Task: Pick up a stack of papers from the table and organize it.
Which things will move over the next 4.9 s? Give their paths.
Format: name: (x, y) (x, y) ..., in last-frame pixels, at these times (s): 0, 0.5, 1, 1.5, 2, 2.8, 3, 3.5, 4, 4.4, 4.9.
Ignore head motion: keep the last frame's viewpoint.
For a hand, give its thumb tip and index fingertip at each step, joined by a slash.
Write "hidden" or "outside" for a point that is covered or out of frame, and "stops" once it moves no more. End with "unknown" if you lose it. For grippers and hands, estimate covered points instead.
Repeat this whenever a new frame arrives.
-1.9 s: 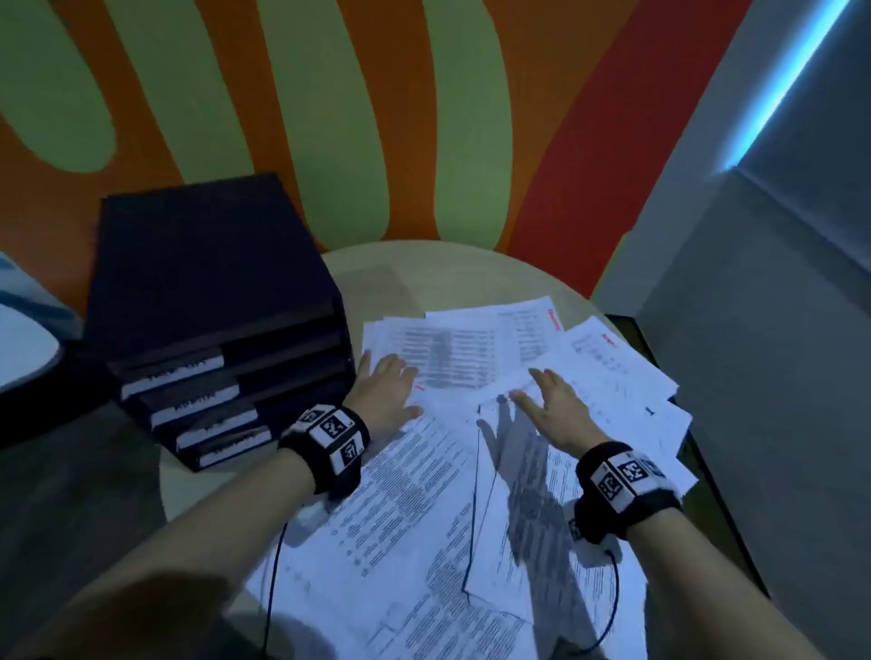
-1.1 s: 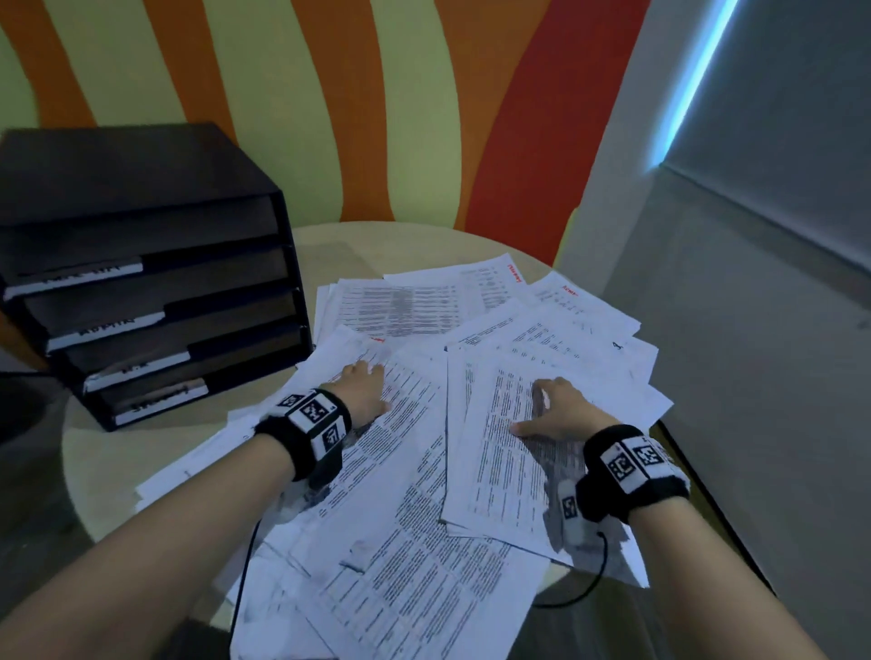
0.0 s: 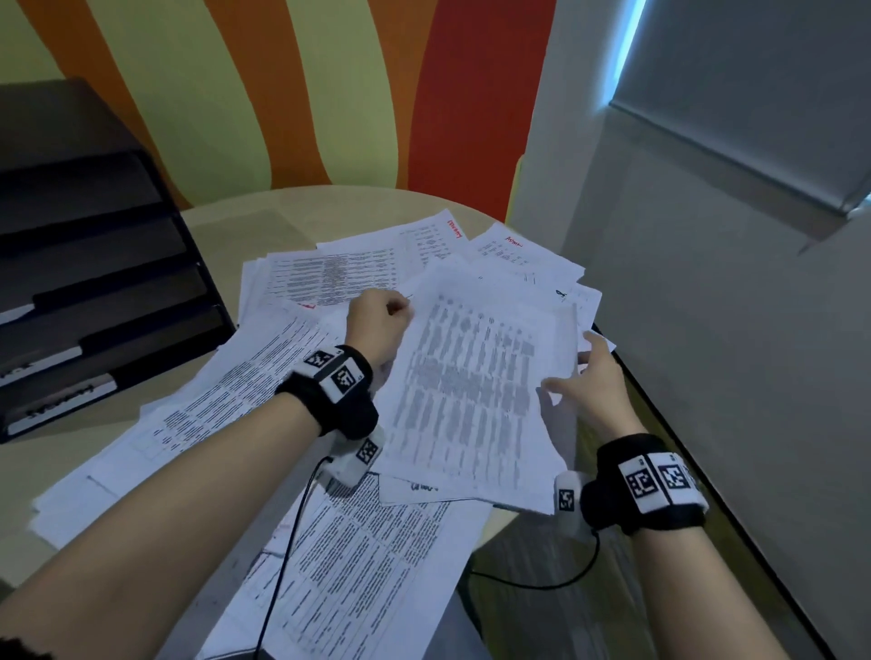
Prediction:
stack of printed papers: (470, 385) (407, 311) (433, 337) (425, 311) (479, 339) (700, 298) (704, 287) (676, 244) (459, 332) (439, 202) (471, 255)
sheets with black SECURITY heading: hidden (424, 460) (424, 460) (424, 460) (424, 460) (455, 368) (455, 369) (495, 284) hidden hidden hidden
left hand: (405, 311)/(413, 321) (324, 276)/(335, 277) (374, 264)/(321, 175) (403, 218)/(420, 224) (398, 263)/(403, 271) (556, 474)/(567, 471) (567, 407)/(566, 402) (433, 199)/(434, 210) (369, 221)/(374, 234) (334, 166)/(339, 141) (286, 334)/(258, 302)
right hand: (535, 383)/(579, 334) (494, 350)/(531, 341) (518, 280)/(512, 283) (468, 260)/(511, 231) (538, 319)/(538, 304) (773, 306)/(790, 307) (765, 295)/(785, 300) (688, 276)/(692, 269) (540, 270)/(512, 270) (506, 208)/(507, 179) (516, 297)/(514, 286)

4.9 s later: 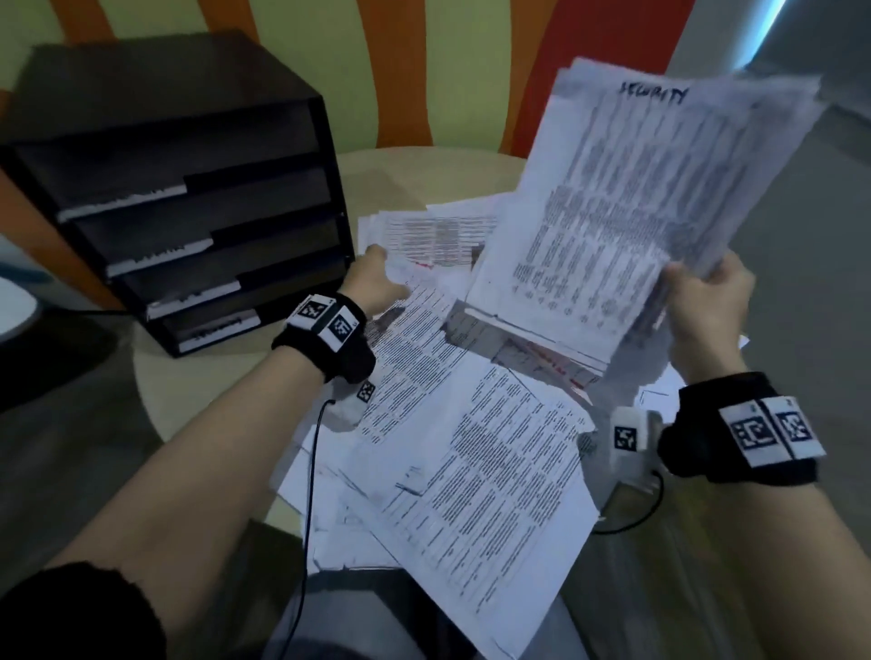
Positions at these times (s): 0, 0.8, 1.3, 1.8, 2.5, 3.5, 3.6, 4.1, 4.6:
stack of printed papers: (626, 225) (587, 349) (584, 350) (595, 347) (540, 354) (573, 340) (571, 339) (592, 330) (606, 326)
printed sheets without heading: (401, 374) (406, 378) (413, 388) (442, 189) hidden hidden hidden hidden hidden
sheets with red SECURITY heading: hidden hidden hidden hidden (329, 344) (404, 378) (402, 362) (463, 206) (541, 213)
left hand: (411, 290)/(385, 256) (416, 327)/(373, 290) (401, 308)/(391, 289) (321, 93)/(334, 101) (460, 274)/(469, 275) (396, 268)/(390, 255) (388, 237)/(392, 243) (377, 68)/(389, 81) (491, 80)/(502, 83)
right hand: (672, 274)/(675, 262) (643, 363)/(638, 350) (640, 361)/(635, 350) (653, 358)/(646, 339) (608, 325)/(604, 321) (652, 354)/(646, 335) (655, 355)/(648, 333) (668, 347)/(657, 323) (664, 326)/(649, 303)

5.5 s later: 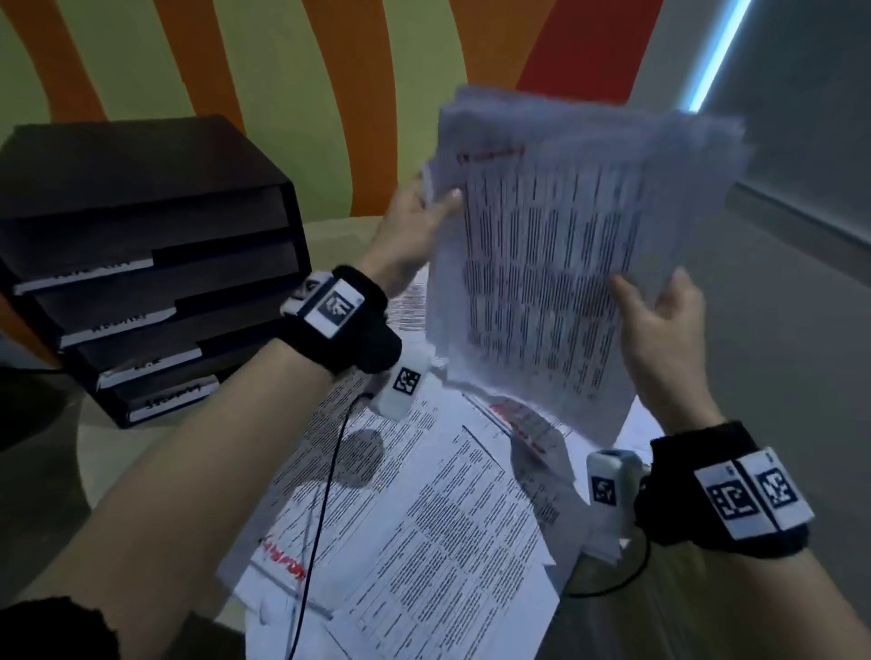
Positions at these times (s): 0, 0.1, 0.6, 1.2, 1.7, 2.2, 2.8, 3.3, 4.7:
stack of printed papers: (551, 265) (556, 225) (553, 284) (553, 403) (608, 392) (610, 393) (611, 395) (651, 348) (506, 408)
sheets with red SECURITY heading: (340, 490) (340, 490) (340, 490) (330, 477) (391, 391) (404, 386) (401, 397) (547, 388) hidden
left hand: (462, 197)/(475, 201) (450, 166)/(470, 147) (365, 331)/(355, 309) (348, 381)/(344, 372) (329, 313)/(320, 285) (495, 441)/(504, 436) (454, 447)/(471, 436) (512, 283)/(505, 282) (429, 305)/(427, 303)
right hand: (619, 268)/(616, 252) (616, 249)/(617, 236) (596, 316)/(601, 299) (607, 411)/(608, 401) (674, 403)/(674, 386) (670, 407)/(674, 389) (674, 407)/(670, 388) (670, 389)/(666, 380) (572, 401)/(562, 374)

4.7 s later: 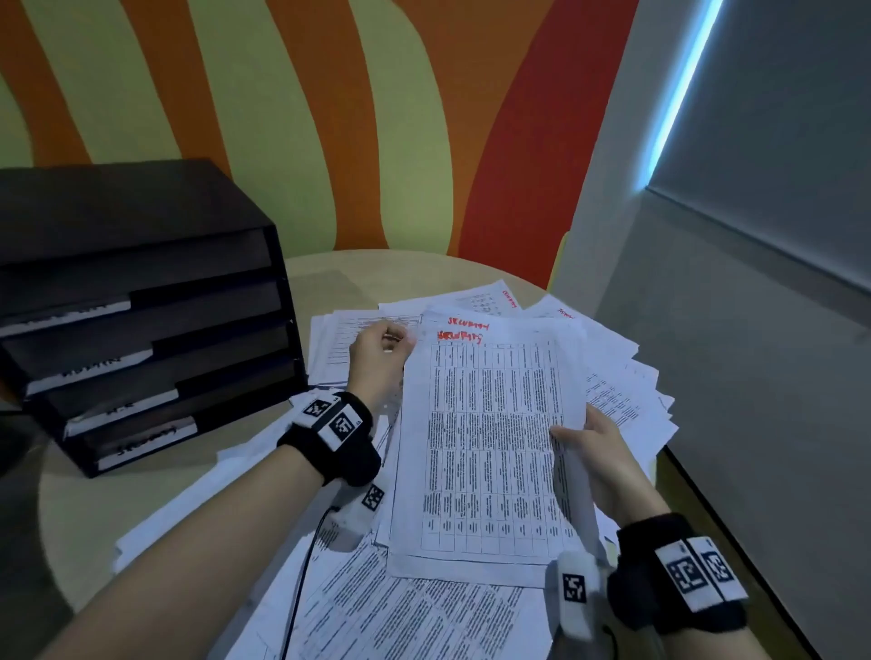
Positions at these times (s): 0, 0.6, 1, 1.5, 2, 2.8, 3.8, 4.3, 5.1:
stack of printed papers: (490, 442) (512, 310) (510, 310) (460, 466) (458, 473) (444, 476) (443, 462) (442, 459) (450, 465)
left hand: (412, 340)/(409, 338) (471, 258)/(469, 229) (450, 283)/(449, 280) (382, 379)/(369, 339) (384, 381)/(384, 370) (391, 384)/(381, 396) (380, 361)/(385, 374) (360, 355)/(357, 370) (376, 408)/(394, 393)
right hand: (556, 434)/(545, 406) (564, 312)/(585, 282) (569, 306)/(643, 253) (530, 446)/(522, 431) (523, 456)/(519, 441) (519, 445)/(520, 419) (513, 408)/(517, 418) (518, 409)/(508, 428) (499, 416)/(498, 423)

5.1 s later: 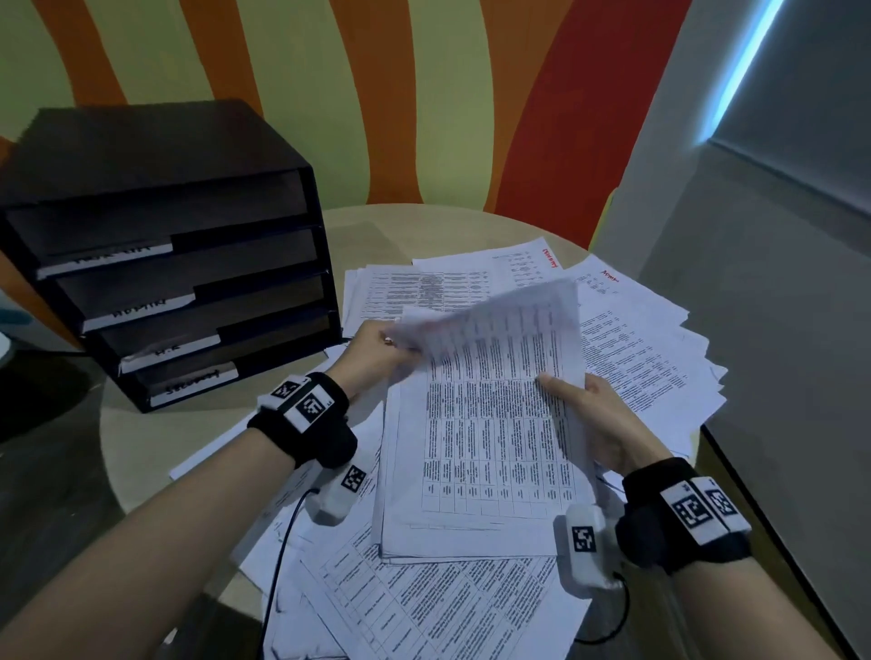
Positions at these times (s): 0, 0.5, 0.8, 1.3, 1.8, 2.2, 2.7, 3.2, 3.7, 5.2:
stack of printed papers: (483, 422) (496, 314) (493, 288) (694, 246) (736, 365) (751, 384) (764, 373) (694, 361) (608, 378) (480, 300)
sheets with red SECURITY heading: hidden hidden hidden (555, 366) (555, 366) (577, 353) (563, 370) (491, 382) (439, 298) hidden
left hand: (410, 362)/(428, 348) (406, 242)/(420, 226) (422, 244)/(427, 218) (442, 359)/(434, 338) (512, 376)/(476, 356) (575, 444)/(583, 394) (482, 364)/(510, 352) (405, 358)/(398, 348) (367, 206)/(375, 210) (409, 192)/(400, 182)
right hand: (536, 376)/(534, 384) (566, 303)/(557, 270) (531, 291)/(536, 262) (737, 271)/(762, 273) (778, 390)/(793, 383) (793, 405)/(806, 393) (815, 395)/(827, 385) (735, 373)/(746, 364) (667, 386)/(666, 373) (519, 267)/(522, 245)

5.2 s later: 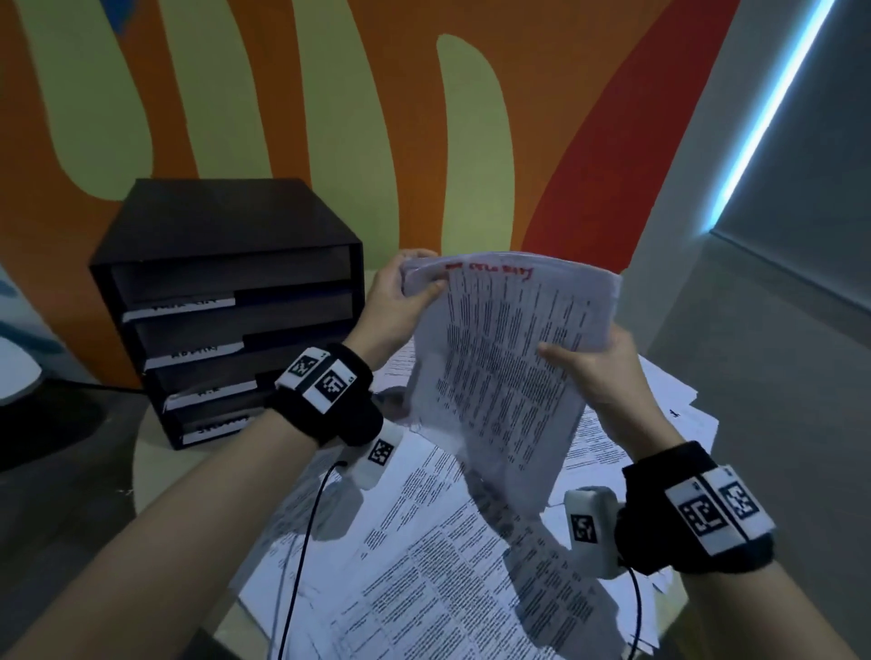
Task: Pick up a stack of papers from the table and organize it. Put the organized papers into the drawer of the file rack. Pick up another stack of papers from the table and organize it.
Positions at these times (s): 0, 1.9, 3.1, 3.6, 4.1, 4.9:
stack of printed papers: (504, 367) (396, 377) hidden (271, 423) (244, 413) hidden
left hand: (447, 271)/(440, 261) (240, 308)/(225, 287) (112, 295)/(129, 240) (122, 298)/(137, 247) (126, 297)/(139, 249) (331, 342)/(336, 329)
right hand: (540, 341)/(544, 322) (455, 383)/(455, 372) unknown

